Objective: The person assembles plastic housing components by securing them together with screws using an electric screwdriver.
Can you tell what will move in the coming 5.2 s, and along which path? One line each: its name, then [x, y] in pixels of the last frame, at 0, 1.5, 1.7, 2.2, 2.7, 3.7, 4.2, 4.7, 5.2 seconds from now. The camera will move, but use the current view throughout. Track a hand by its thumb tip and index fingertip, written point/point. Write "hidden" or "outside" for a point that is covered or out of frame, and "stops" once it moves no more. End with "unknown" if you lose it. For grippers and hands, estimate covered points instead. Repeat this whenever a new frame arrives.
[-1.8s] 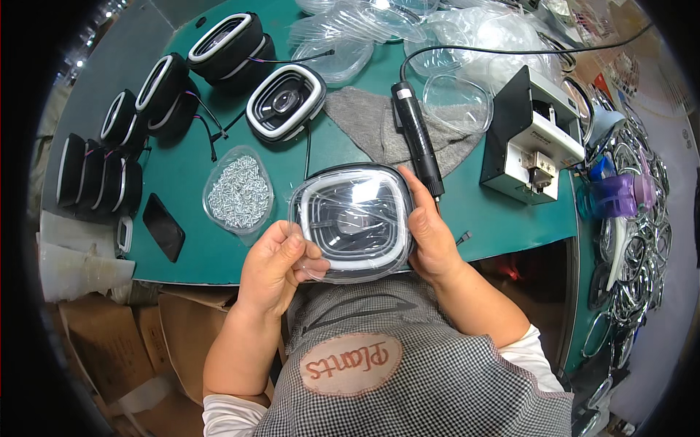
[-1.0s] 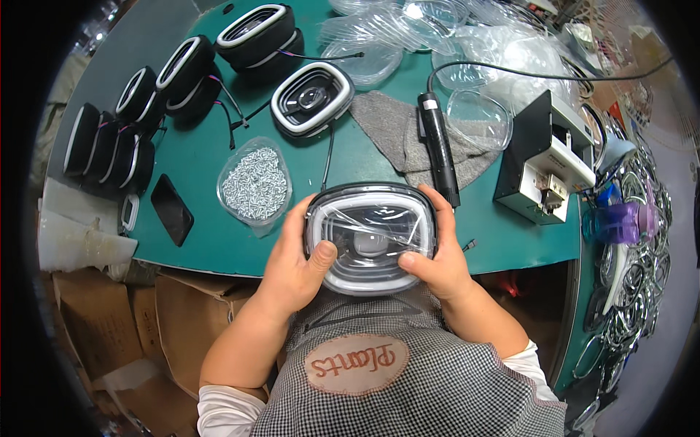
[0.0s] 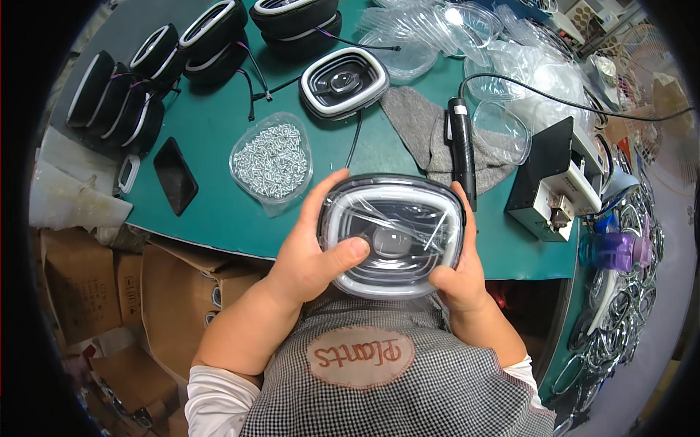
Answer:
black lamp housing with white rim: [392, 235] [400, 222] [402, 225] [404, 225] [402, 223] stops
black electric screwdriver: [462, 153] [462, 153] [460, 148] [487, 148] [655, 256] [622, 260] [618, 262] [610, 274] [592, 296]
left hand: [369, 246]/[345, 174] [386, 220]/[360, 168] [392, 222]/[365, 172] [393, 222]/[366, 172] [385, 217]/[362, 169] [276, 164]/[267, 153] [280, 168]/[274, 162] [326, 202]/[323, 202] [396, 272]/[399, 285]
right hand: [432, 275]/[450, 186] [422, 238]/[447, 177] [457, 193]/[471, 160] [483, 171]/[495, 139] [671, 273]/[666, 234] [651, 314]/[650, 231] [653, 319]/[651, 224] [650, 342]/[655, 242] [638, 353]/[646, 266]

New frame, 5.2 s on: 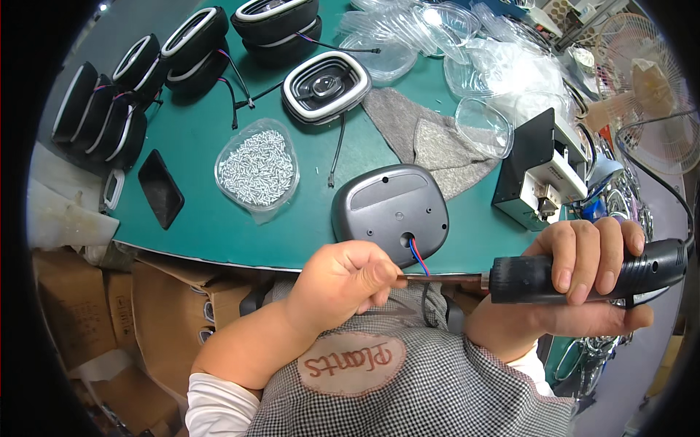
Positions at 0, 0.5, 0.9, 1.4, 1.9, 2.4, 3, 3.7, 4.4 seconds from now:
black lamp housing with white rim: [390, 216] [393, 216] [413, 217] [413, 219] [416, 217] [418, 215] [416, 214] [411, 216] [400, 215]
black electric screwdriver: [588, 274] [587, 291] [544, 322] [538, 311] [497, 325] [410, 348] [431, 338] [522, 340] [588, 288]
small silver screw: [401, 277] [399, 274] [384, 269] [378, 267] [360, 264] hidden hidden hidden hidden
left hand: [391, 270]/[394, 283] [357, 213]/[321, 175] [399, 219]/[356, 179] [403, 220]/[356, 177] [401, 219]/[357, 178] [409, 218]/[364, 178] [406, 219]/[367, 174] [404, 223]/[369, 175] [263, 165]/[260, 170]
right hand: [641, 324]/[638, 240] [632, 349]/[643, 258] [567, 402]/[610, 298] [570, 400]/[604, 283] [524, 392]/[549, 306] [463, 436]/[452, 322] [466, 400]/[442, 306] [528, 413]/[584, 335] [616, 366]/[633, 271]

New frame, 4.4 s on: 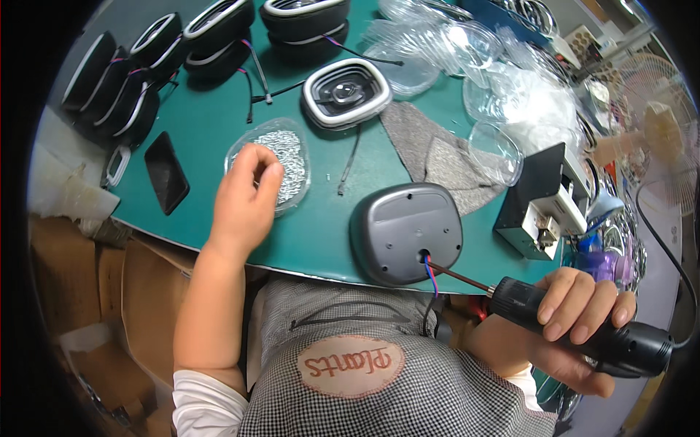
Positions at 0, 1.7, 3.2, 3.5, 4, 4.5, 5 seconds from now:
black lamp housing with white rim: [408, 233] [426, 247] [411, 242] stops
black electric screwdriver: [580, 326] [564, 286] [590, 307] [586, 314] [588, 303] [588, 296] [586, 294]
left hand: [278, 165]/[275, 169] [423, 253]/[409, 195] [279, 175]/[270, 169] [277, 174]/[273, 172] [199, 148]/[161, 136] [183, 156]/[157, 140] [216, 139]/[198, 118]
right hand: [596, 397]/[622, 313] [552, 388]/[597, 269] [594, 392]/[625, 288] [592, 393]/[618, 293] [603, 357]/[609, 272] [604, 345]/[606, 262] [603, 339]/[604, 258]

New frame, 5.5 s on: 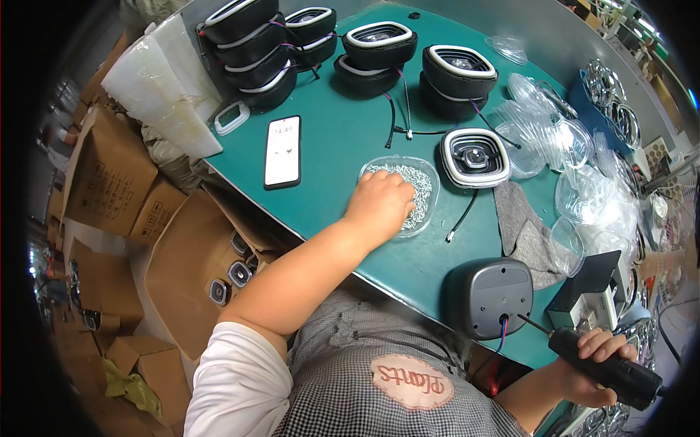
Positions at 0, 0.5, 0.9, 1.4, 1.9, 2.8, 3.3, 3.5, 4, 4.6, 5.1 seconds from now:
black lamp housing with white rim: [489, 297] [489, 297] [489, 297] [497, 304] [468, 309] [481, 326] [485, 328] [484, 328] [467, 298] [473, 284] [478, 288]
black electric screwdriver: [604, 367] [608, 382] [608, 379] [616, 398] [621, 376] [599, 361] [580, 359] [582, 357] [631, 309] [534, 244] [534, 244]
small silver screw: hidden hidden [510, 334] [524, 345] [539, 327] [529, 285] hidden hidden hidden hidden hidden
left hand: [409, 206]/[404, 202] [490, 285]/[486, 283] [509, 335]/[503, 334] [516, 300]/[548, 274] [499, 299]/[482, 258] [494, 325]/[487, 274] [496, 332]/[494, 277] [496, 332]/[494, 277] [475, 291]/[465, 240] [452, 327]/[480, 348] [476, 287]/[464, 229]
right hand: [604, 407]/[622, 345] [607, 432]/[637, 378] [617, 418]/[638, 372] unknown

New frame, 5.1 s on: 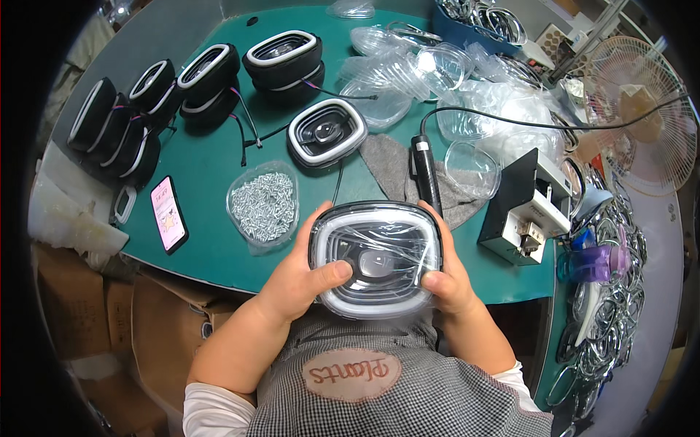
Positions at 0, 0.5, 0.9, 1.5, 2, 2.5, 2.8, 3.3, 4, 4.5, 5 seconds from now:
black lamp housing with white rim: [376, 259] [371, 254] [370, 254] [361, 285] [365, 268] [372, 261] [371, 258] stops
clear plastic lens cover: [376, 262] [371, 257] [370, 256] [358, 296] [363, 277] [372, 269] [372, 262] stops
chrome bezel ring: hidden hidden hidden [518, 71] [472, 53] [453, 79] [476, 78] [490, 202] [369, 299] [360, 324] [351, 300]
chrome bezel ring: hidden hidden hidden [521, 70] [476, 50] [458, 70] [454, 84] stops
left hand: [348, 267]/[332, 210] [358, 258]/[334, 214] [354, 262]/[334, 216] [319, 295]/[310, 246] [340, 298]/[319, 233] [350, 291]/[336, 223] [348, 282]/[337, 217] [349, 258]/[334, 221] [355, 344]/[347, 330] [342, 369]/[319, 342] [358, 359]/[359, 346]
right hand: [429, 277]/[418, 205] [399, 269]/[417, 217] [478, 110]/[480, 93] [505, 74]/[514, 71] [477, 64]/[480, 61] [461, 93]/[464, 74] [534, 89]/[512, 82] [507, 273]/[495, 266] [408, 349]/[396, 333] [412, 326]/[416, 299] [406, 322]/[408, 314]

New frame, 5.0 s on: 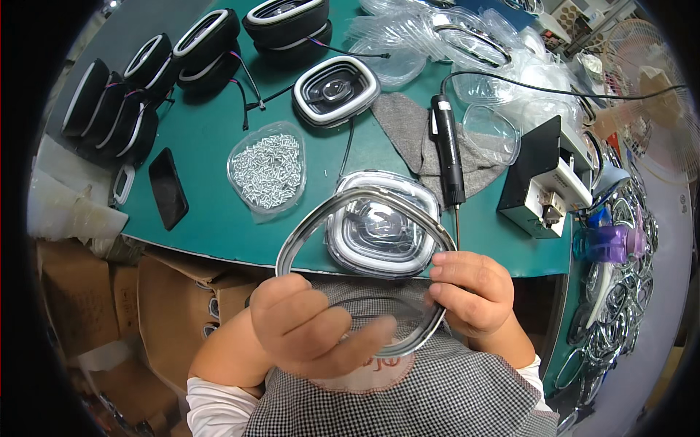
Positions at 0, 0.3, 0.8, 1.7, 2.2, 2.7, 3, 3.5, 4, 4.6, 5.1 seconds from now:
black lamp housing with white rim: [384, 223] [384, 223] [384, 223] [384, 223] [383, 224] [394, 252] [393, 250] [397, 254] [392, 256] [386, 259] [385, 255]
clear plastic lens cover: [384, 224] [384, 224] [384, 224] [384, 224] [382, 224] [393, 266] [393, 278] [397, 284] [390, 289] [384, 293] [383, 289]
chrome bezel ring: [366, 271] [381, 307] [387, 315] [397, 293] [383, 223] [394, 262] [393, 267] [398, 268] [392, 273] [387, 278] [386, 273]
left hand: [374, 338]/[376, 325] [336, 395]/[335, 314] [375, 391]/[350, 335] [356, 287]/[346, 270] [346, 179]/[334, 177] [350, 243]/[339, 203] [353, 268]/[345, 211] [367, 271]/[356, 219] [348, 264]/[343, 215] [335, 285]/[334, 232] [333, 277]/[335, 228]
right hand: [427, 296]/[431, 287] [421, 303]/[433, 292] [427, 312]/[438, 293] [434, 317]/[444, 289] [429, 209]/[436, 191] [452, 244]/[444, 211] [455, 270]/[450, 221] [459, 271]/[449, 219] [451, 269]/[439, 219] [436, 272]/[429, 221] [429, 268]/[423, 214]

